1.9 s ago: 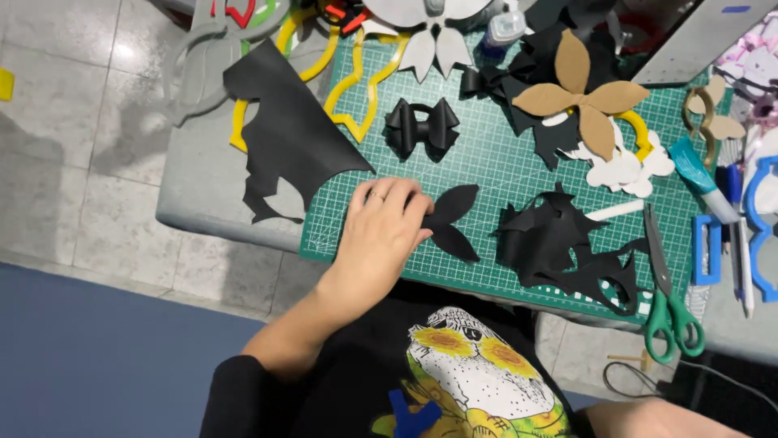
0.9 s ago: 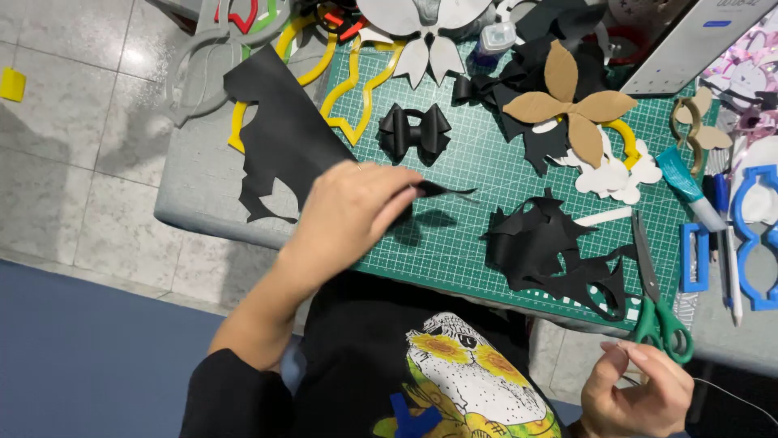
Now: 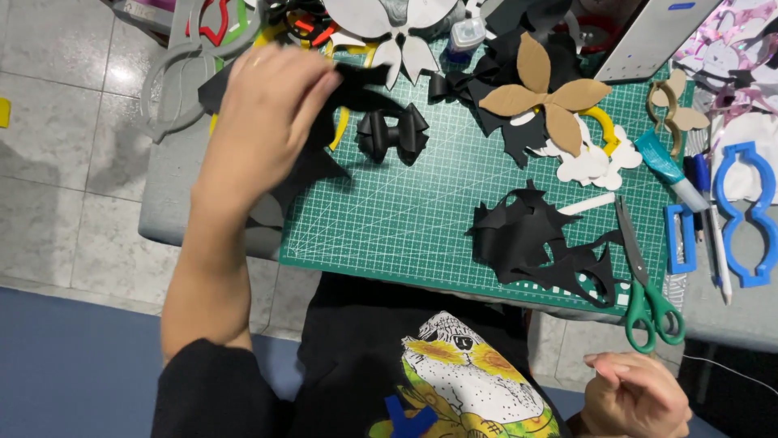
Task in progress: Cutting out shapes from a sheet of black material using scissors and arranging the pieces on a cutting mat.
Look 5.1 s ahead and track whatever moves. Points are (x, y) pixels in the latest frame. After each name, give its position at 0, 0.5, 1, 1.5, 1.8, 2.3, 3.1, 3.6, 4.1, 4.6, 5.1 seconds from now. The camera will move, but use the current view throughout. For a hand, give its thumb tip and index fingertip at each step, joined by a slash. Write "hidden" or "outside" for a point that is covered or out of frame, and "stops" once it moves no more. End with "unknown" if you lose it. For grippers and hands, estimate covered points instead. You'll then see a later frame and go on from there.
black four-petal bow cutout: (331, 83) (424, 220) (410, 237) (407, 238) (406, 237) stops
left hand: (338, 80)/(330, 86) (437, 204)/(407, 208) (400, 257)/(403, 236) (408, 295)/(413, 255) (406, 300)/(412, 262) (405, 300)/(411, 263) (420, 305)/(416, 259) (429, 303)/(420, 251) (426, 302)/(418, 253) stops
right hand: (606, 355)/(612, 370) (561, 338)/(560, 325) (488, 261)/(474, 251) (429, 260)/(428, 254) (425, 247)/(433, 242) (423, 244)/(430, 241) (438, 235)/(451, 219) (441, 234)/(463, 222) (436, 226)/(444, 231) (423, 232)/(424, 239) (428, 238)/(439, 242)

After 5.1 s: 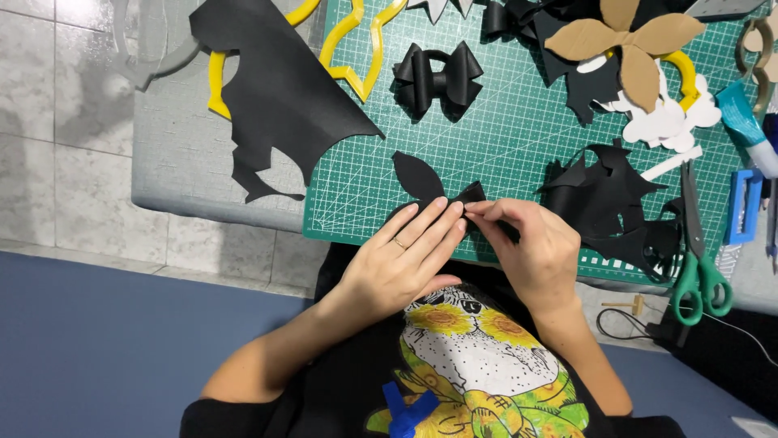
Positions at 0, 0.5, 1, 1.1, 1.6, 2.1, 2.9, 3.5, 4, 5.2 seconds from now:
left hand: (468, 280)/(464, 224) (469, 279)/(464, 223) (468, 277)/(464, 223) (467, 276)/(464, 224) (462, 275)/(463, 228) (399, 250)/(385, 215) (412, 242)/(401, 190) (415, 247)/(431, 206) (437, 219)/(430, 203) (437, 216)/(434, 212)
right hand: (473, 207)/(489, 214) (488, 194)/(474, 201) (482, 202)/(471, 201) (481, 209)/(466, 207) (480, 233)/(458, 216) (481, 238)/(456, 217) (483, 239)/(459, 219) (489, 238)/(461, 217) stops

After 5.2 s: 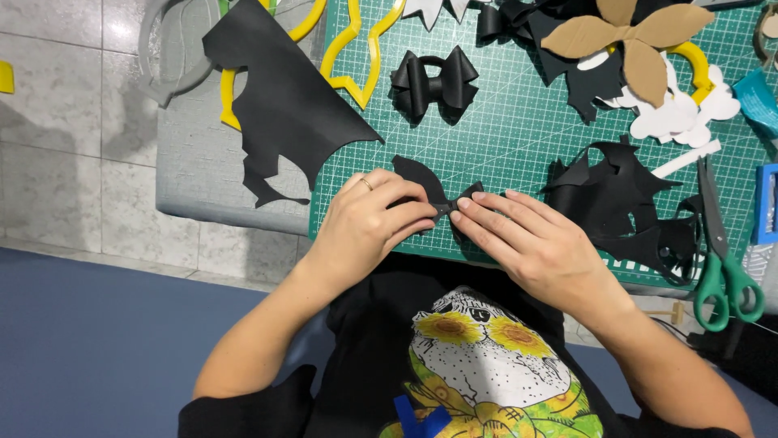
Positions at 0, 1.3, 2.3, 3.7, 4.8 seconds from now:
black four-petal bow cutout: (446, 207) (444, 204) (427, 200) (437, 206) (443, 205)
left hand: (433, 217)/(431, 213) (453, 270)/(455, 217) (442, 268)/(447, 214) (438, 264)/(448, 218) (437, 258)/(452, 210)
right hand: (487, 233)/(457, 217) (469, 241)/(471, 235) (417, 177)/(404, 158) (442, 201)/(449, 200) (471, 197)/(453, 195)

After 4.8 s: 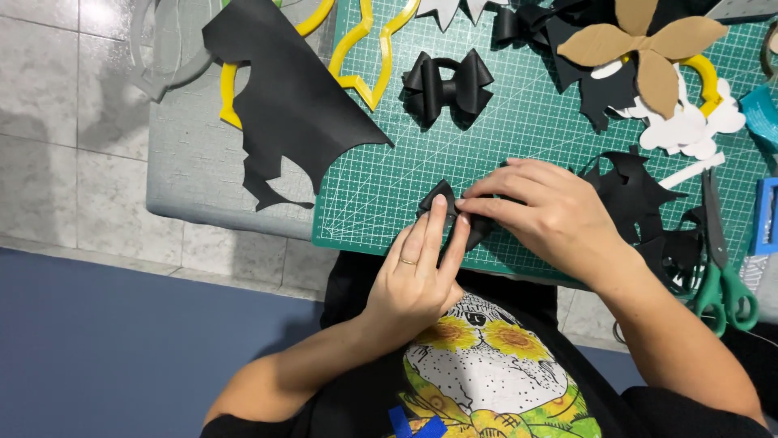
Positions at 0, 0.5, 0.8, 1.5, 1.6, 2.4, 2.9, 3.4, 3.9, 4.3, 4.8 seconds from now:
black four-petal bow cutout: (455, 212) (456, 212) (456, 212) (452, 211) (453, 210) (454, 211) (452, 216) (468, 231) (473, 223) (476, 218) (473, 217)
left hand: (446, 265)/(464, 216) (447, 262)/(465, 217) (449, 263)/(466, 217) (455, 263)/(463, 222) (458, 264)/(463, 222) (453, 257)/(455, 215) (445, 233)/(453, 197) (459, 233)/(468, 221) (460, 228)/(473, 217) (462, 224)/(471, 210) (463, 223)/(473, 208)
right hand: (484, 204)/(465, 201) (481, 209)/(458, 196) (486, 208)/(457, 194) (477, 264)/(459, 213) (476, 270)/(460, 213) (465, 225)/(477, 222) (466, 216)/(466, 208) (482, 239)/(479, 225) (487, 232)/(482, 215) (482, 226)/(514, 189) (481, 222)/(487, 209)

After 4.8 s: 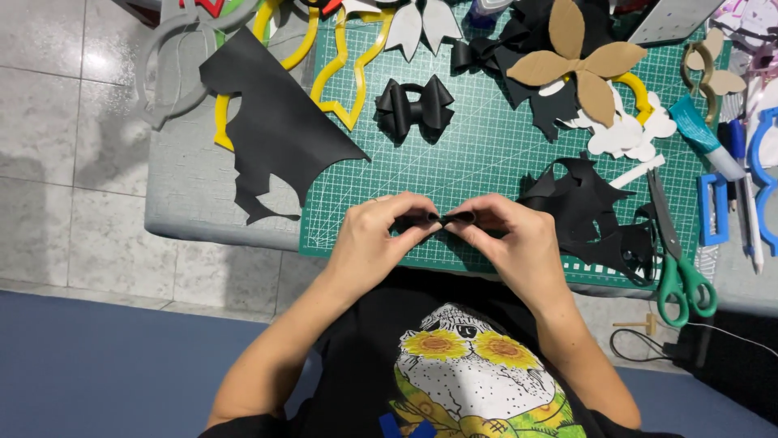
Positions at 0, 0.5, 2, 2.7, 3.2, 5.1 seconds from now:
left hand: (434, 227)/(440, 212) (431, 227)/(441, 214) (456, 268)/(453, 233) stops
right hand: (449, 225)/(454, 212) (450, 227)/(445, 215) (451, 216)/(455, 201) (457, 208)/(456, 184) (459, 200)/(453, 190) unknown

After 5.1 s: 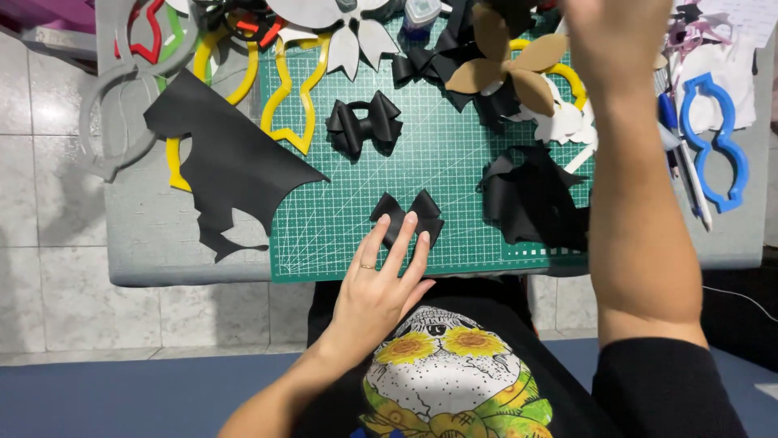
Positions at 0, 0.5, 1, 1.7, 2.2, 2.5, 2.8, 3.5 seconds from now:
black two-lobed strip cutout: hidden hidden hidden (481, 250) (480, 264) (480, 264) (476, 260) (467, 234)
left hand: (436, 277)/(427, 237) (434, 281)/(428, 242) (434, 284)/(429, 244) (444, 285)/(432, 240) (440, 298)/(461, 249) (447, 300)/(465, 250) (453, 304)/(462, 246) (441, 302)/(465, 246)

